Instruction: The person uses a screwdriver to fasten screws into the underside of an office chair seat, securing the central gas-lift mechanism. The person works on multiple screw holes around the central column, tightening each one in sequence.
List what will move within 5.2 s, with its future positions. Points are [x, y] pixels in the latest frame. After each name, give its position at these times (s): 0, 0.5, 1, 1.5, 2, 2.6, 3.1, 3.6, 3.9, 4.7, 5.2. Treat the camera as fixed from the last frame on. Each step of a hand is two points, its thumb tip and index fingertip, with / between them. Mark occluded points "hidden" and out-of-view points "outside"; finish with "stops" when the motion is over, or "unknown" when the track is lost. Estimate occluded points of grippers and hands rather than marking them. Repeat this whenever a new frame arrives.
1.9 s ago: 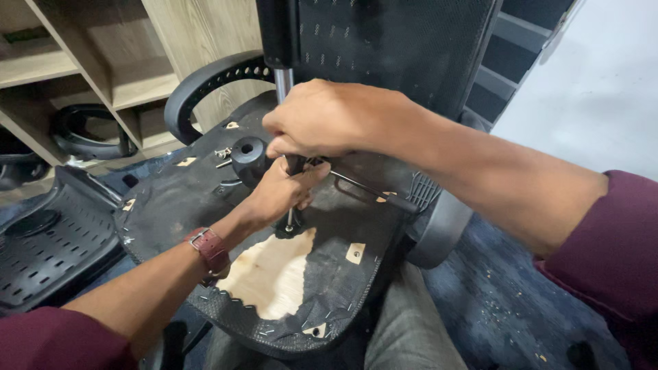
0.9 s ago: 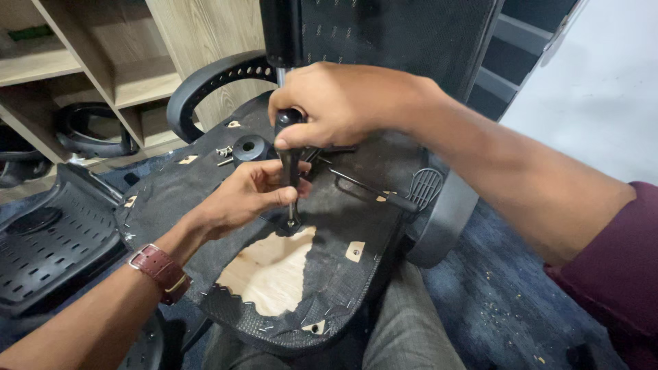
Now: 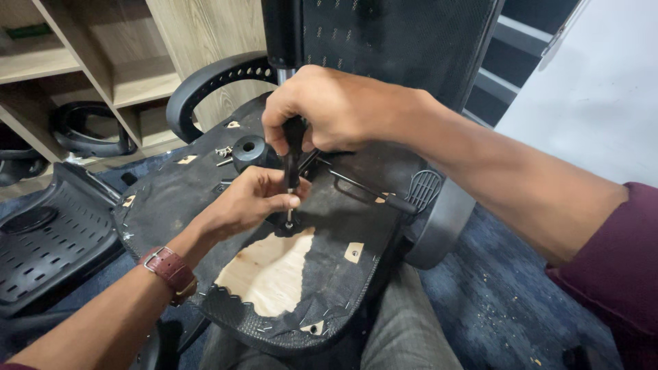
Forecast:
left hand: [298, 203]/[309, 192] [297, 205]/[287, 199] [295, 212]/[294, 206] [294, 219]/[295, 198] [297, 212]/[297, 206] [296, 212]/[299, 209] [296, 217]/[297, 208] [296, 219]/[299, 209] [293, 215]/[299, 209] stops
right hand: [314, 144]/[282, 145] [286, 135]/[278, 113] [266, 141]/[279, 110] [267, 164]/[252, 140] [267, 126]/[293, 118] [281, 125]/[296, 118] [279, 132]/[299, 109] [298, 155]/[284, 137] [277, 155]/[268, 116] [274, 122]/[303, 120] [282, 111]/[313, 116]

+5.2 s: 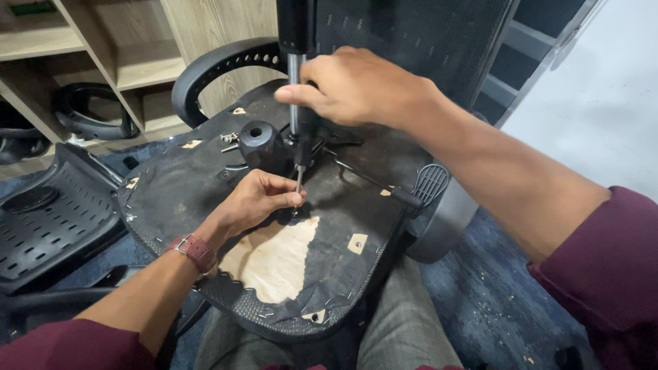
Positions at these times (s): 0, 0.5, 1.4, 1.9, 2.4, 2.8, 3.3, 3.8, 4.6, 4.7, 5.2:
left hand: [300, 200]/[305, 195] [302, 202]/[305, 200] [301, 205]/[305, 206] [300, 207]/[305, 207] [302, 203]/[313, 197] [303, 205]/[312, 207] [302, 207]/[307, 207] [304, 208]/[307, 210] [304, 207]/[306, 208] stops
right hand: [293, 97]/[324, 104] [307, 106]/[327, 107] [280, 125]/[284, 93] [291, 137]/[278, 104] [287, 128]/[283, 112] [279, 143]/[266, 124] [297, 153]/[280, 132] [277, 127]/[282, 113] [299, 112]/[318, 111] [282, 108]/[327, 115] [280, 114]/[301, 102]

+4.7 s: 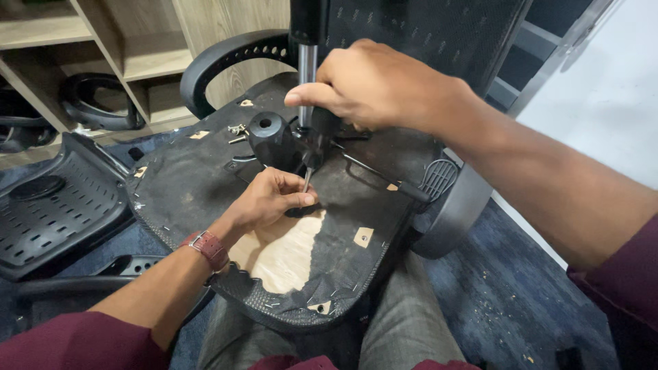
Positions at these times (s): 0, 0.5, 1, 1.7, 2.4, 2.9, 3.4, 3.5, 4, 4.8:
left hand: [312, 200]/[314, 201] [313, 199]/[315, 197] [312, 199]/[316, 195] [309, 193]/[318, 189] [307, 203]/[313, 196] [311, 205]/[309, 196] [312, 211]/[308, 196] [312, 209]/[305, 193] [311, 204]/[300, 198] [312, 206]/[307, 201]
right hand: [295, 98]/[340, 107] [293, 104]/[314, 93] [313, 96]/[333, 94] [308, 128]/[297, 124] [317, 119]/[305, 106] [316, 106]/[334, 104] [303, 129]/[291, 83] [299, 126]/[306, 87] [299, 127]/[315, 94] [308, 110]/[327, 98]

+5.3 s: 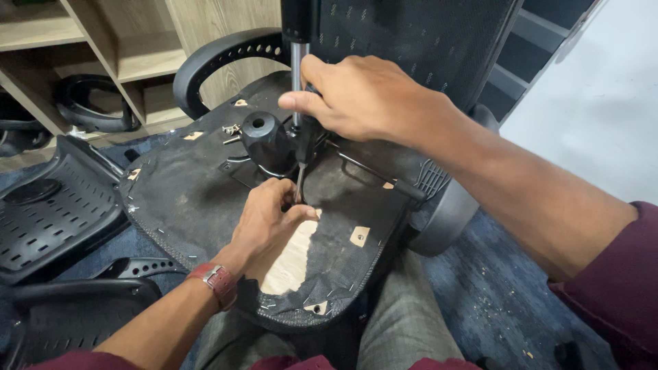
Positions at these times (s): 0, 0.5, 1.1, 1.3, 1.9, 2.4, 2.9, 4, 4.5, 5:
black-handled screwdriver: [306, 138] [294, 131] [291, 122] [290, 133] [276, 154] [278, 150] [315, 140] [364, 106] stops
black office chair with upturned seat and gas lift: [285, 176] [285, 176] [285, 176] [285, 176] [285, 176] [285, 176] [285, 176] [282, 167] [280, 162] [285, 163]
long silver screw: [295, 203] [296, 199] [277, 185] [261, 182] [230, 151] [216, 155] [224, 143] stops
left hand: [314, 215]/[292, 206] [309, 205]/[301, 192] [286, 193]/[274, 174] [265, 191]/[258, 170] [236, 159]/[227, 131] [229, 172]/[211, 138] [238, 173]/[238, 156] [263, 186]/[229, 151] [348, 205]/[330, 202] [373, 216]/[350, 198]
right hand: [299, 104]/[321, 90] [277, 108]/[290, 74] [279, 100]/[290, 74] [280, 118]/[289, 89] [257, 163]/[282, 133] [264, 159]/[286, 133] [304, 147]/[324, 124] [367, 93]/[388, 70] [376, 88]/[397, 66] [372, 91]/[391, 70]

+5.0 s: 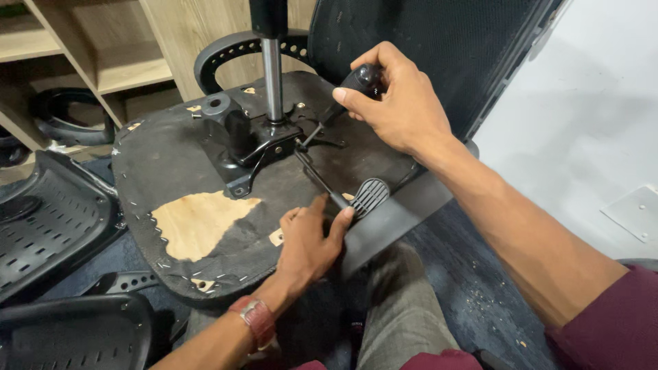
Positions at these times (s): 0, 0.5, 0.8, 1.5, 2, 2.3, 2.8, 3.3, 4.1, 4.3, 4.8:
black-handled screwdriver: [334, 110] [334, 111] [331, 118] [319, 130] [328, 128] [321, 125] [306, 125] [300, 127] [309, 128] [316, 122] [325, 121]
black office chair with upturned seat and gas lift: [259, 164] [263, 170] [266, 177] [272, 181] [295, 186] [308, 184] [305, 188] [312, 186] [336, 182] [334, 178] [341, 172]
left hand: [349, 214]/[328, 198] [371, 213]/[359, 185] [298, 196]/[295, 199] [264, 208]/[228, 190] [320, 222]/[278, 205] [341, 237]/[305, 209] [277, 227]/[279, 221] [266, 218]/[216, 185] [312, 235]/[301, 217] [288, 215]/[281, 212] [298, 208]/[283, 204]
right hand: [338, 94]/[355, 74] [335, 93]/[357, 73] [333, 103]/[352, 86] [316, 115]/[335, 95] [321, 100]/[346, 92] [313, 96]/[337, 87] [297, 101]/[322, 93] [290, 105]/[318, 93] [305, 103]/[330, 88] [313, 95]/[338, 79] [322, 93]/[347, 80]

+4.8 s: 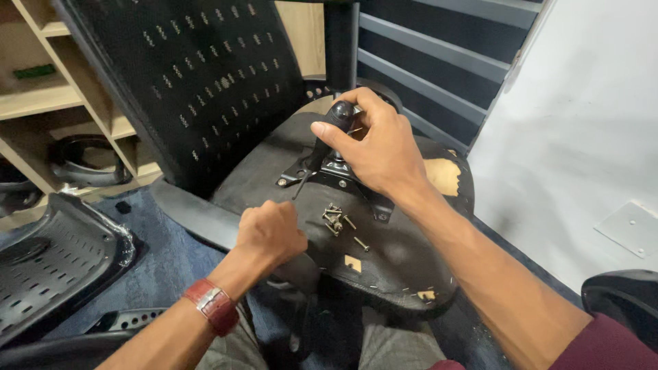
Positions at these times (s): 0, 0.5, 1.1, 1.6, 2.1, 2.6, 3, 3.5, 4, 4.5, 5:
black-handled screwdriver: [321, 148] [329, 142] [327, 149] [326, 155] [306, 156] [293, 164] [293, 164] [293, 166] [290, 170] [282, 172] [275, 163]
black office chair with upturned seat and gas lift: [337, 193] [341, 190] [350, 198] [356, 207] [347, 213] stops
left hand: [300, 230]/[286, 227] [332, 232]/[318, 231] [348, 250]/[333, 246] [344, 274]/[334, 272] [256, 209]/[264, 195] [270, 219]/[281, 206] [274, 219]/[282, 209] [277, 221]/[285, 209] [279, 220]/[285, 209] [286, 218]/[291, 205] [286, 202]/[296, 194]
right hand: [317, 125]/[337, 113] [326, 124]/[348, 111] [318, 130]/[339, 113] [320, 136]/[339, 115] [298, 137]/[314, 123] [280, 148]/[297, 127] [279, 146]/[296, 128] [281, 147]/[297, 131] [279, 153]/[295, 136] [261, 158]/[292, 133] [258, 148]/[283, 120]

